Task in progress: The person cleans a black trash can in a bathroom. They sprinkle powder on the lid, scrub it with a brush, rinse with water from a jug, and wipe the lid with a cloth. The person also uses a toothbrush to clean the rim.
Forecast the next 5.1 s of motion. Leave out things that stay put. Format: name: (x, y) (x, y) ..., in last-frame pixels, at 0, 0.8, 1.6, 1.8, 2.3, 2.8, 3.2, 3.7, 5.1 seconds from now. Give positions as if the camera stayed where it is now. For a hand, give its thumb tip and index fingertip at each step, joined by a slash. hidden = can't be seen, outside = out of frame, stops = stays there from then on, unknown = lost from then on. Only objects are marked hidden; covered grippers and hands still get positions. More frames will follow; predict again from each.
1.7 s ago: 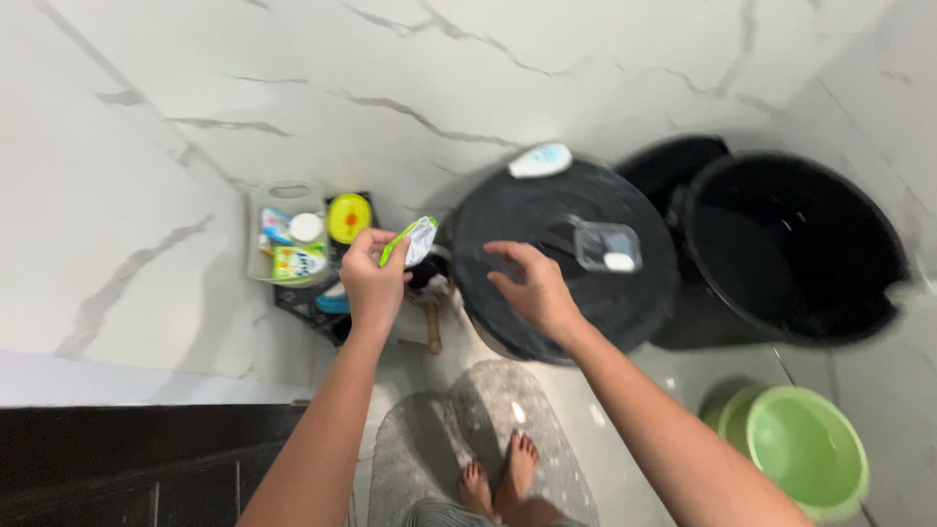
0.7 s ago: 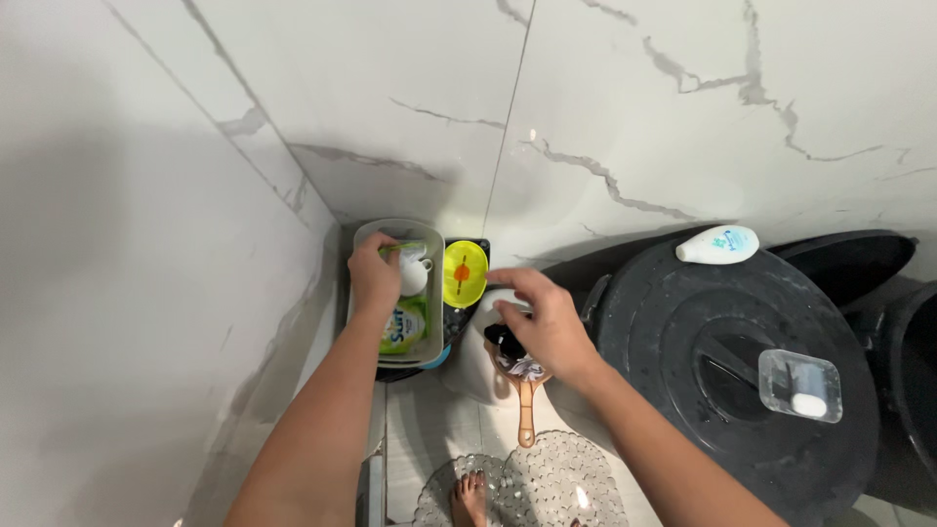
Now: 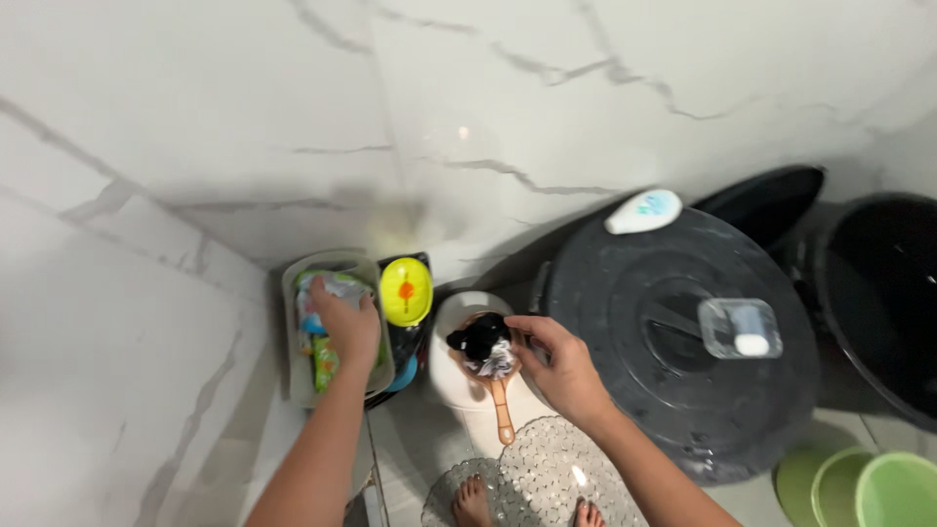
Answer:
green and white detergent sachet: (334, 288) (499, 398) hidden hidden hidden hidden hidden hidden hidden
gray plastic water dipper: hidden outside outside outside outside outside outside (899, 426) outside
left hand: (367, 298)/(319, 278) (875, 433)/(870, 389) outside outside outside outside outside (877, 446)/(875, 436) outside
right hand: (513, 351)/(509, 321) outside outside outside outside outside outside outside outside

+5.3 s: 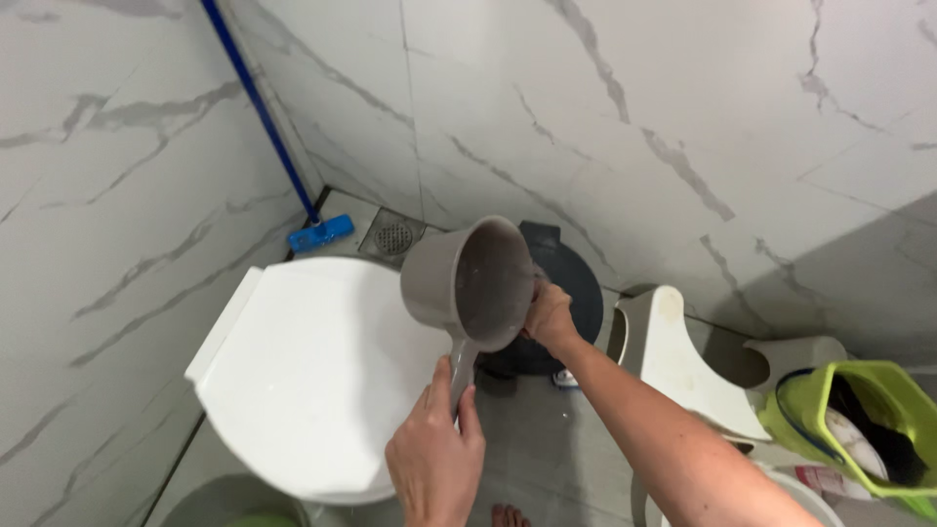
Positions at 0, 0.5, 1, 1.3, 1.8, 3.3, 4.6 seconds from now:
gray plastic water dipper: (468, 287) (478, 258) (451, 267) (415, 305) (419, 309) (487, 221) (340, 271)
black pedal trash can with lid: (556, 297) (556, 297) (556, 297) (556, 297) (556, 297) (556, 297) (531, 276)
left hand: (464, 391)/(439, 355) (475, 358)/(453, 326) (441, 367)/(419, 335) (399, 403)/(379, 374) (401, 408)/(381, 380) (488, 297)/(475, 277) (372, 353)/(337, 340)
right hand: (522, 314)/(524, 316) (519, 302)/(511, 302) (559, 342)/(573, 351) (582, 341)/(577, 358) (577, 314)/(572, 333) (543, 302)/(542, 293) (557, 307)/(555, 303)

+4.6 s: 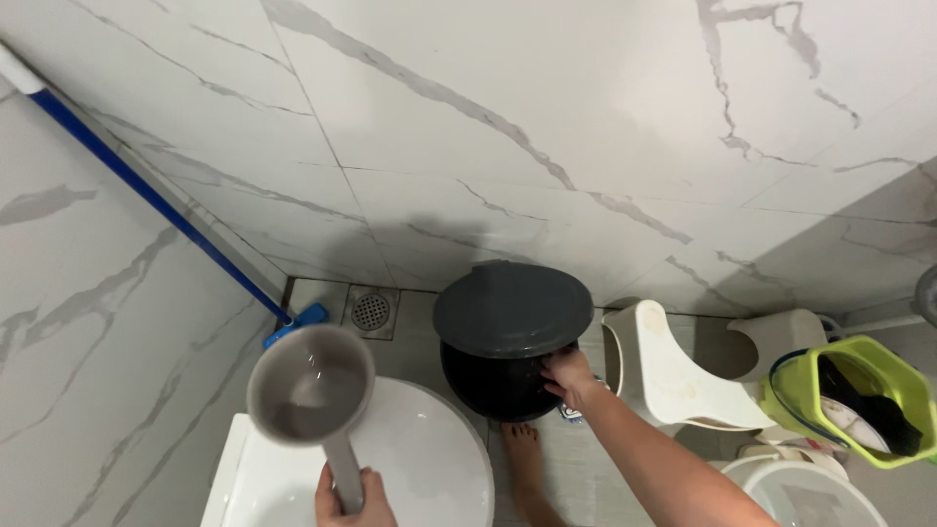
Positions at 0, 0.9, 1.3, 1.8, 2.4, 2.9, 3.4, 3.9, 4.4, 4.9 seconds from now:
gray plastic water dipper: (315, 391) (260, 417) stops
black pedal trash can with lid: (511, 341) (510, 333) (506, 334) (532, 316) (608, 316) (612, 329) (613, 359) (705, 362) (645, 350) (612, 371)
left hand: (367, 473)/(328, 466) (480, 343)/(443, 324) (483, 350)/(435, 351) (471, 319)/(450, 319) (505, 309)/(478, 298) (514, 315)/(486, 303) (474, 343)/(475, 373) (633, 328)/(544, 321) (558, 292)/(493, 282) (418, 304)/(420, 333)
right hand: (545, 357)/(543, 351) (569, 340)/(581, 335) (556, 329)/(571, 313) (595, 321)/(601, 315) (687, 324)/(698, 313) (697, 315)/(697, 304) (684, 344)/(698, 335) (743, 406)/(744, 418) (727, 348)/(710, 333) (691, 302)/(672, 331)

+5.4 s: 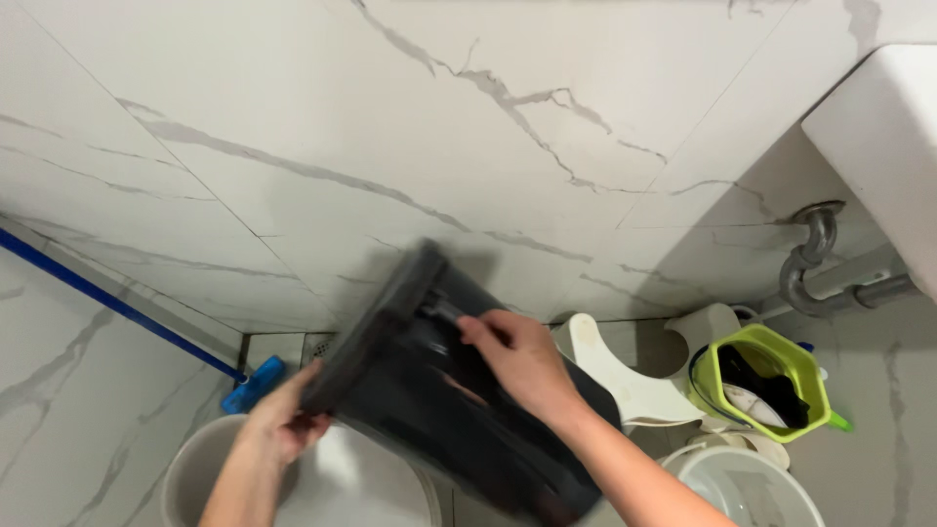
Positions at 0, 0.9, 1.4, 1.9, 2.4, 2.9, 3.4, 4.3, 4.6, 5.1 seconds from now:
black pedal trash can with lid: (461, 391) (513, 388) (501, 383) (447, 388) (453, 369) (462, 363) (470, 380) (473, 376) (479, 388) (514, 375)
left hand: (325, 371)/(333, 390) (372, 368)/(377, 387) (358, 334)/(361, 347) (317, 350)/(324, 356) (307, 345)/(313, 361) (314, 359)/(320, 377) (321, 382)/(330, 400) (334, 382)/(343, 398) (333, 379)/(344, 399) (343, 374)/(374, 398)
right hand: (476, 324)/(483, 342) (474, 298)/(478, 292) (509, 297)/(510, 290) (472, 314)/(475, 304) (474, 303)/(475, 292) (457, 301)/(458, 290) (435, 308)/(440, 300) (448, 317)/(449, 305) (446, 308)/(450, 300) (459, 311)/(470, 312)

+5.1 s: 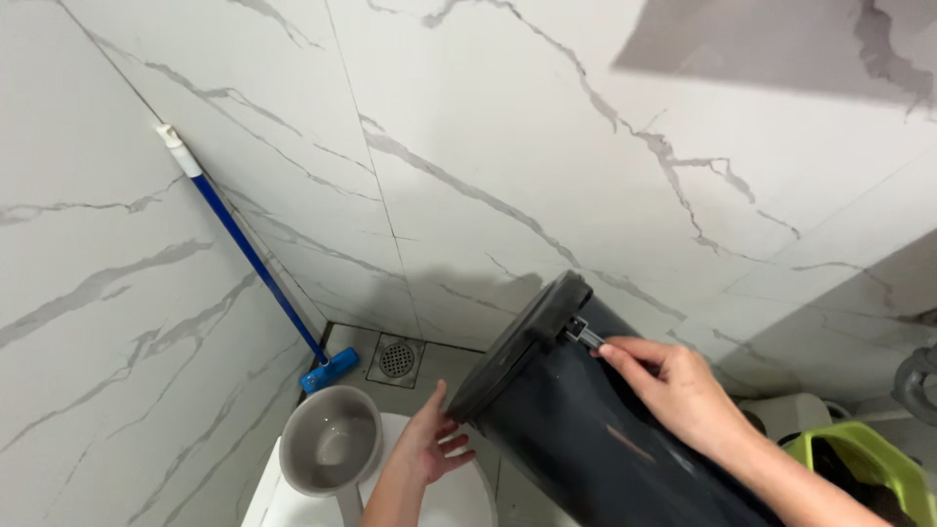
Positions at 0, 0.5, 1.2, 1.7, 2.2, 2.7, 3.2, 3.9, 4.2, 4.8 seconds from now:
gray plastic water dipper: (332, 444) (332, 444) (332, 444) (332, 444) (332, 444) (332, 444) (332, 444) outside outside outside
black pedal trash can with lid: (600, 422) (573, 389) (522, 363) (516, 383) (565, 373) (548, 378) (524, 388) stops
left hand: (442, 382)/(459, 411) (380, 348)/(388, 352) (522, 365)/(503, 366) (630, 376)/(620, 383) (553, 411)/(555, 348) (535, 399)/(528, 394) (379, 434)/(373, 427) outside outside outside
right hand: (606, 350)/(607, 352) (564, 329)/(572, 324) (594, 403)/(585, 375) (605, 433)/(612, 406) (656, 414)/(630, 363) (607, 410)/(608, 401) (462, 444)/(462, 430) outside outside outside

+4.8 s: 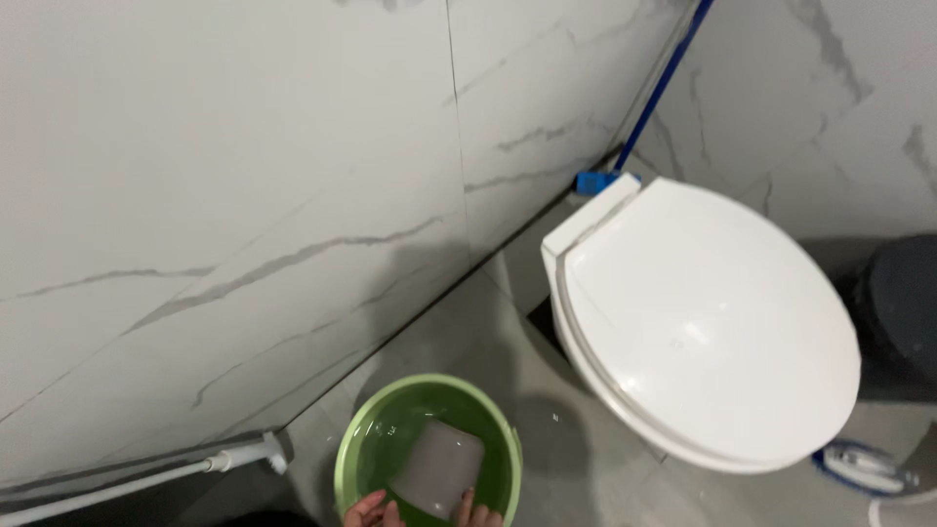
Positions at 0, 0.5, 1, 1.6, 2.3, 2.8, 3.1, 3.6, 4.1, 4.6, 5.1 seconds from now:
gray plastic water dipper: (436, 470) (481, 420) (652, 369) (701, 308) (701, 308) (701, 308) (701, 308) (701, 308) (701, 308) hidden hidden
left hand: (391, 496)/(374, 490) (441, 433)/(433, 419) (648, 322)/(643, 305) (634, 311)/(618, 334) (636, 301)/(666, 308) outside outside/(928, 215) outside outside outside outside
right hand: (426, 512)/(434, 505) (514, 484)/(516, 491) (697, 447)/(686, 457) (778, 353)/(758, 356) (791, 255)/(766, 261) (893, 200)/(849, 179) outside/(924, 179) outside outside outside outside

